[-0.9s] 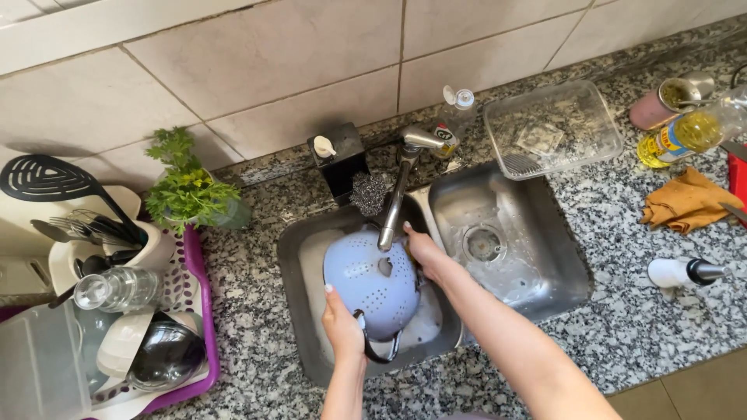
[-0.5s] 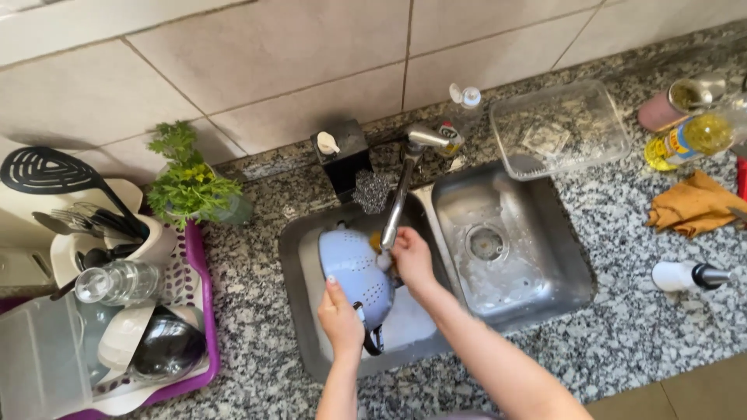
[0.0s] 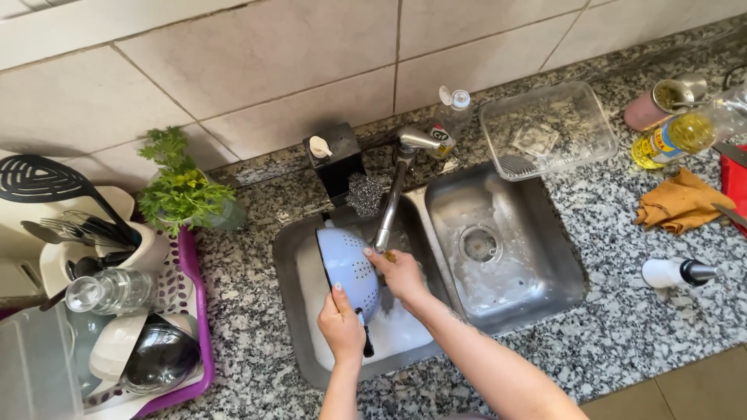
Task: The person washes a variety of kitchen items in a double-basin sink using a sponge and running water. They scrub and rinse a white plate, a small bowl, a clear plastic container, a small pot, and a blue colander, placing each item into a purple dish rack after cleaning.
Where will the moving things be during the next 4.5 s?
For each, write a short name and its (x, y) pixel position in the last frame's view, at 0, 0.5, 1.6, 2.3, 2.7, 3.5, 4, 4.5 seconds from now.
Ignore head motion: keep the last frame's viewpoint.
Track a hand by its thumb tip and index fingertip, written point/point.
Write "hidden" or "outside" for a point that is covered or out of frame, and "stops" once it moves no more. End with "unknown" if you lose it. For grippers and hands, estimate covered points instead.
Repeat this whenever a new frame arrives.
blue colander: (348, 275) (337, 279) (348, 283) (329, 298) (340, 295) (352, 286) (356, 269) (386, 287)
yellow sponge: (389, 255) (335, 265) hidden (414, 274) stops
left hand: (336, 289)/(348, 302) (336, 293)/(347, 303) (325, 278)/(338, 297) (294, 296)/(318, 300) (310, 308)/(327, 309) (390, 318)/(382, 295) (331, 275)/(338, 281) (370, 277)/(371, 295)
right hand: (364, 251)/(378, 265) (341, 275)/(335, 250) (379, 261)/(378, 257) (368, 256)/(357, 257) (371, 258)/(358, 252) (383, 266)/(378, 251) (365, 303)/(347, 281) (372, 230)/(372, 243)

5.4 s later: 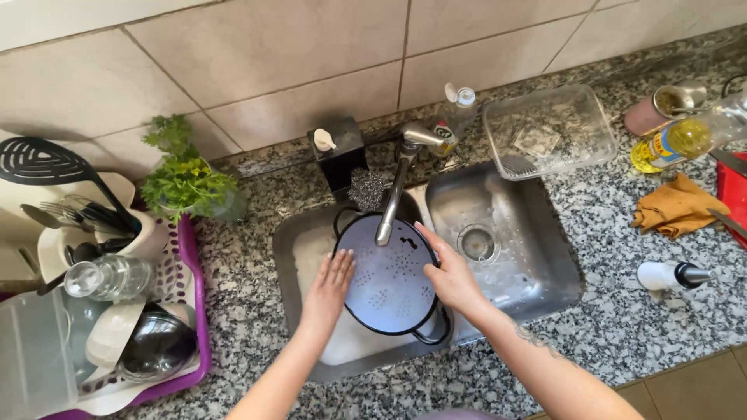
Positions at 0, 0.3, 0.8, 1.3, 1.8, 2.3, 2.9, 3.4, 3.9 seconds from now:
blue colander: (388, 275) (380, 263) (370, 286) (364, 326) (422, 289) (227, 350) outside outside outside
left hand: (342, 289)/(357, 268) (429, 339)/(425, 283) (340, 336)/(348, 342) (312, 304)/(317, 299) (345, 314)/(352, 297) outside/(85, 359) outside outside outside
right hand: (431, 267)/(415, 220) (425, 265)/(415, 222) (389, 271)/(393, 255) (419, 333)/(407, 290) (496, 284)/(480, 280) (302, 386)/(303, 342) outside outside outside

